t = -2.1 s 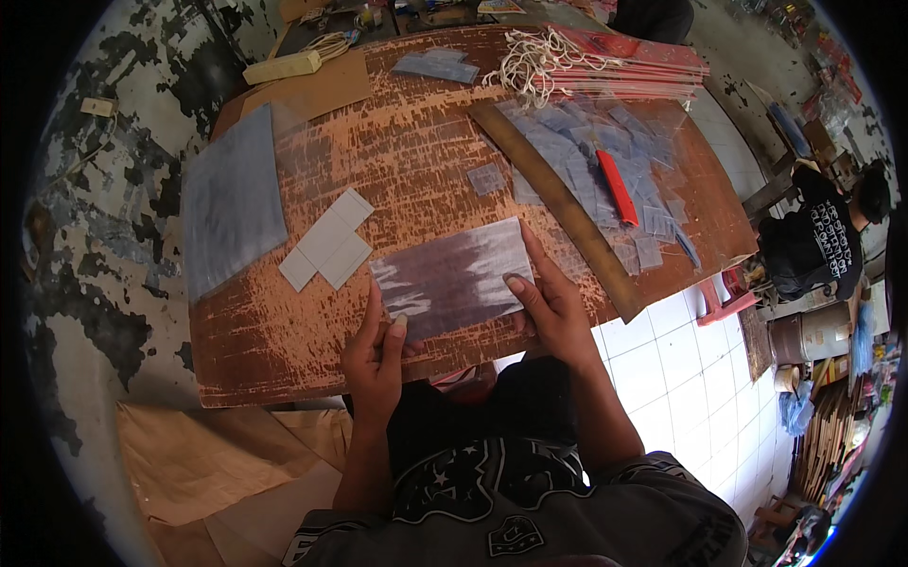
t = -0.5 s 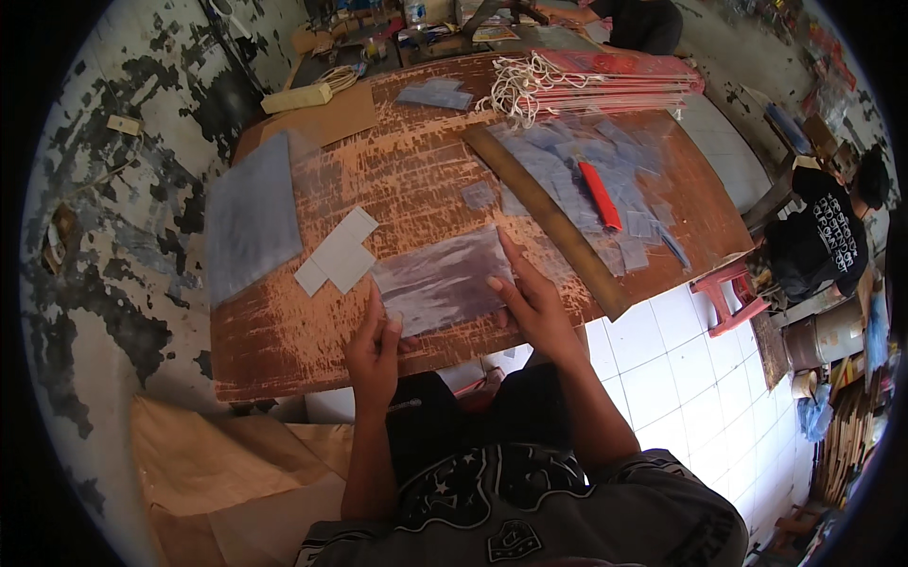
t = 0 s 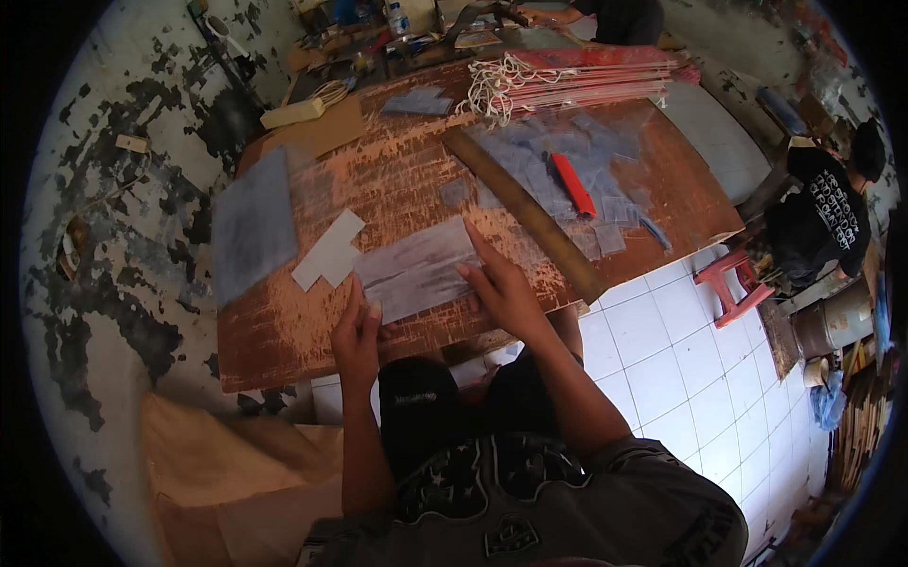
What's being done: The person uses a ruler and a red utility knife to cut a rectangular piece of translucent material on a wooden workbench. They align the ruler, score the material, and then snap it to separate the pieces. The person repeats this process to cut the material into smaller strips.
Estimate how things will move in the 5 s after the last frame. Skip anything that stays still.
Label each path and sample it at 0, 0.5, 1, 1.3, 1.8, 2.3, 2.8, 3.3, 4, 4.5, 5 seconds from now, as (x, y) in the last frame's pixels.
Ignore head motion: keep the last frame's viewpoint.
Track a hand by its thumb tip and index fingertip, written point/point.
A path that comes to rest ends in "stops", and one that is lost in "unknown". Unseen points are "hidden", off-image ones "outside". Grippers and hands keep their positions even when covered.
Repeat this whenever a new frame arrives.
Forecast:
right hand: (461, 274)/(468, 223) (459, 273)/(466, 223) (459, 281)/(467, 231) (462, 280)/(473, 230) (471, 280)/(483, 232) (473, 279)/(485, 233) (474, 279)/(485, 234) (477, 264)/(483, 235) (495, 433)/(475, 413) (593, 354)/(608, 334) (554, 359)/(554, 340)

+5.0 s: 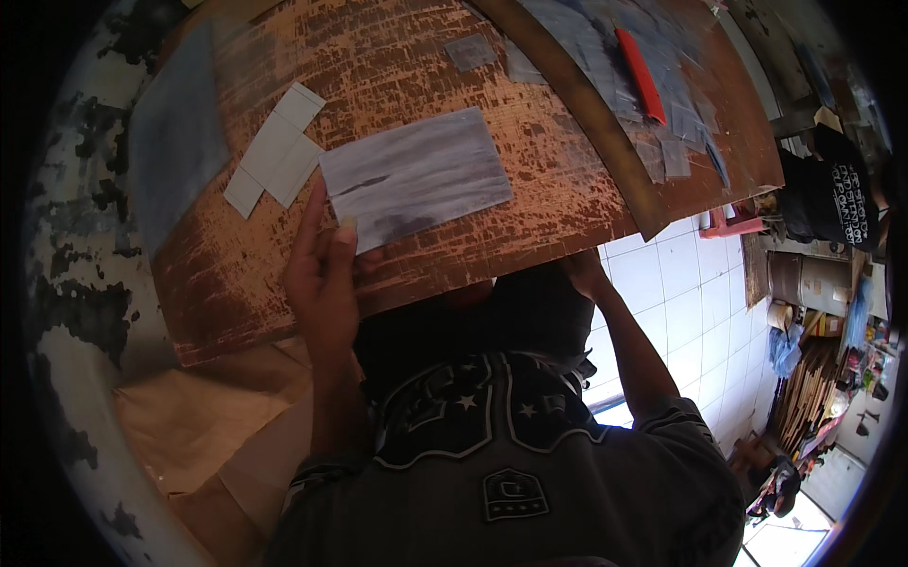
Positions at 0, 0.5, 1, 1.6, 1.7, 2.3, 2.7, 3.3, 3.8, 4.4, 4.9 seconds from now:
small rectangular stack of translucent plastic sheets: (416, 179) (414, 176) (410, 175) (405, 176) (404, 170) (394, 167) (401, 167) (399, 171) (397, 171) (405, 169) (407, 169)
left hand: (344, 225)/(316, 184) (346, 229)/(318, 186) (346, 238)/(320, 196) (330, 231)/(307, 187) (326, 229)/(303, 189) (329, 238)/(302, 196) (342, 240)/(311, 196) (336, 245)/(308, 201) (333, 246)/(302, 201) (345, 243)/(314, 198) (346, 243)/(314, 198)
right hand: (552, 255)/(553, 232) (525, 218)/(533, 196) (469, 241)/(467, 219) (506, 336)/(473, 303) (543, 264)/(515, 232) (491, 165)/(489, 119) (497, 165)/(494, 121) (498, 172)/(492, 128) (496, 172)/(488, 127) (505, 166)/(499, 122) (511, 165)/(505, 120)

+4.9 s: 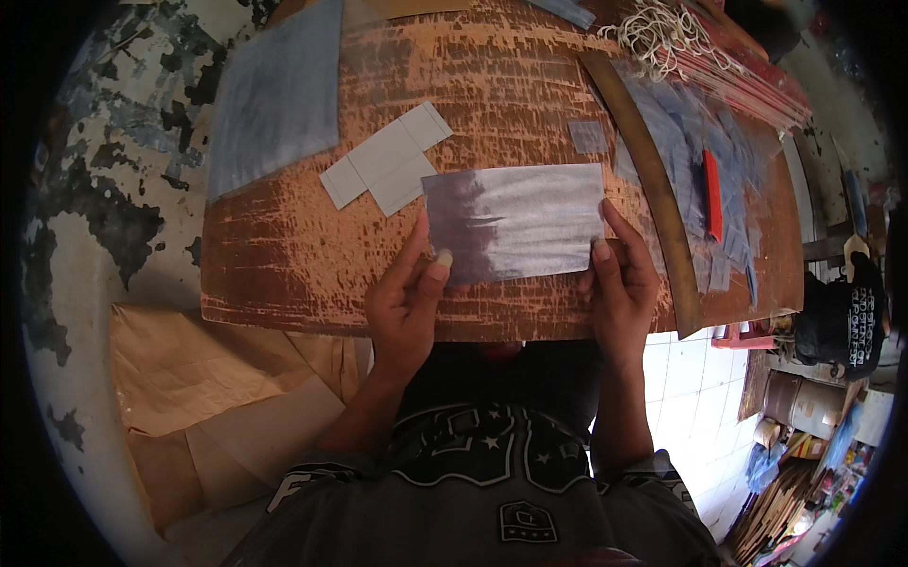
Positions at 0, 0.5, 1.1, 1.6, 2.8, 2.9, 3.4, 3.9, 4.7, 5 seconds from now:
left hand: (438, 268)/(419, 215) (446, 268)/(430, 217) (449, 267)/(429, 215) (442, 267)/(424, 216) (435, 251)/(417, 206) (436, 250)/(416, 207) (434, 253)/(416, 210) (428, 249)/(415, 213) (504, 274)/(523, 250) (503, 275)/(522, 249)
right hand: (598, 248)/(602, 208) (601, 247)/(607, 207) (600, 245)/(605, 206) (595, 245)/(598, 207) (594, 237)/(594, 205) (619, 232)/(620, 201) (573, 266)/(568, 247) (570, 270)/(565, 251) (576, 276)/(569, 255) (576, 277)/(568, 255)

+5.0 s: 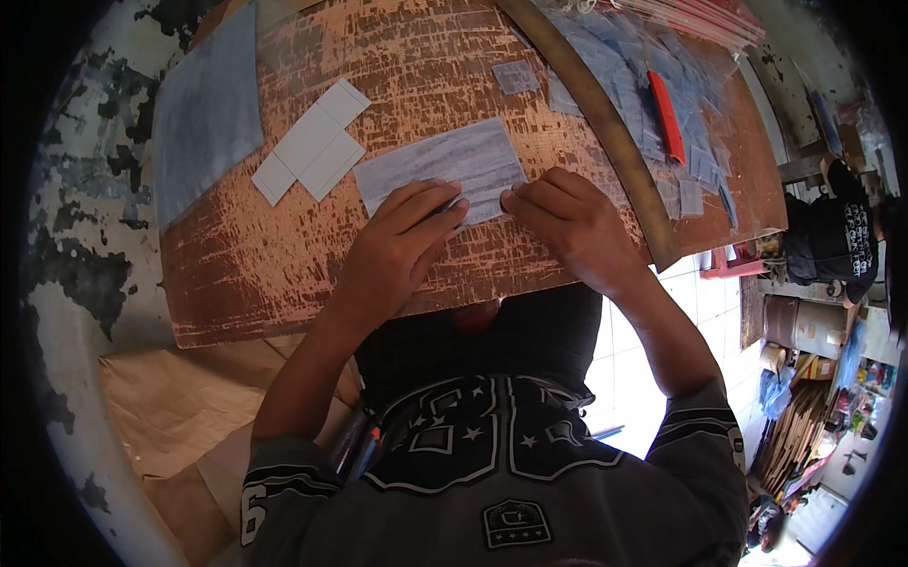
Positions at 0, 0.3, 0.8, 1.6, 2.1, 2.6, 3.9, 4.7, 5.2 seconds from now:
left hand: (450, 237)/(464, 206) (451, 237)/(465, 206) (452, 237)/(466, 206) (452, 239)/(462, 208) (451, 239)/(463, 206) (455, 238)/(467, 205) (373, 235)/(368, 214) (388, 237)/(373, 221) (387, 237)/(372, 223)
right hand: (529, 224)/(516, 202) (525, 219)/(516, 202) (516, 203)/(521, 191) (541, 189)/(534, 176) (536, 193)/(533, 177) (520, 202)/(512, 186) (521, 199)/(512, 183) (520, 199)/(514, 184) (521, 199)/(523, 170)

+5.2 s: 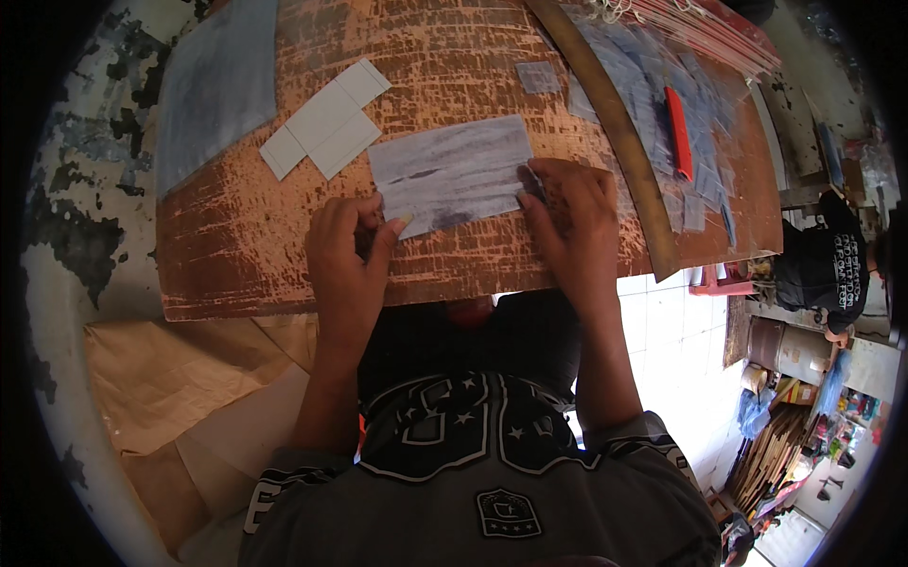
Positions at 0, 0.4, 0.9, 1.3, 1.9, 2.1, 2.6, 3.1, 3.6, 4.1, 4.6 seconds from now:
long brown metal ruler: (616, 123) (616, 123) (616, 123) (616, 123) (616, 123) (616, 123) (616, 123) (609, 124) (612, 126) (507, 190) (473, 198)
left hand: (393, 223)/(379, 207) (392, 221)/(378, 205) (398, 222)/(378, 208) (394, 224)/(375, 203) (443, 190)/(443, 173) (467, 171)/(473, 158) (469, 173)/(476, 159) (471, 172)/(473, 161) (470, 167)/(470, 159) (473, 168)/(464, 156) (476, 172)/(461, 150)
right hand: (531, 197)/(538, 169) (529, 198)/(539, 165) (528, 197)/(538, 166) (526, 200)/(530, 184) (531, 198)/(528, 183) (532, 198)/(529, 182) (534, 203)/(531, 183) (651, 244)/(672, 222) (646, 229)/(655, 231) (548, 305)/(539, 312) (507, 314)/(508, 315)

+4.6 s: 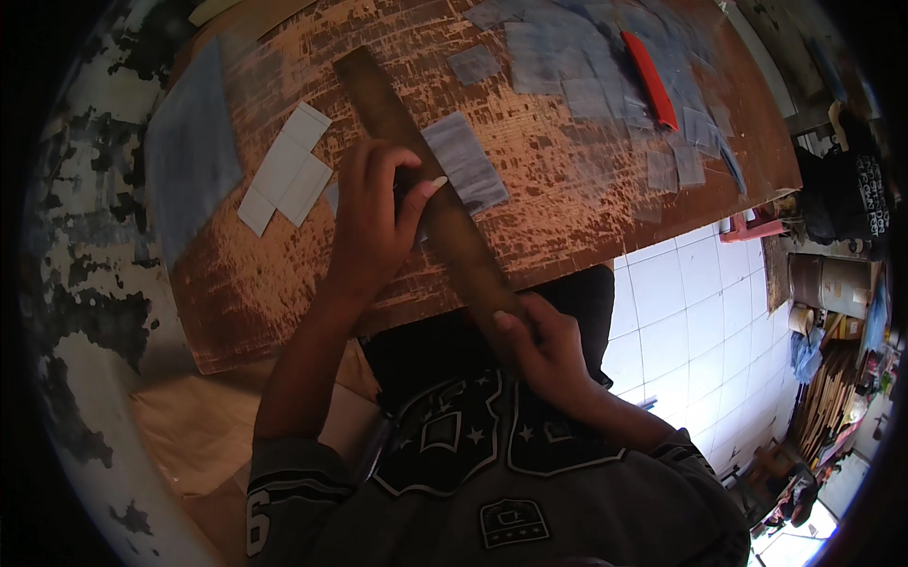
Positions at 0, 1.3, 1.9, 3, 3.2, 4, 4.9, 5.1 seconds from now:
left hand: (434, 183)/(413, 164) (430, 192)/(445, 159) (433, 191)/(450, 158) (439, 187)/(440, 153) stops
right hand: (499, 318)/(504, 316) (506, 222)/(509, 190) (509, 220)/(510, 188) (473, 336)/(472, 278) (470, 335)/(470, 274) (475, 331)/(475, 289) (476, 329)/(477, 299) (475, 329)/(476, 298)

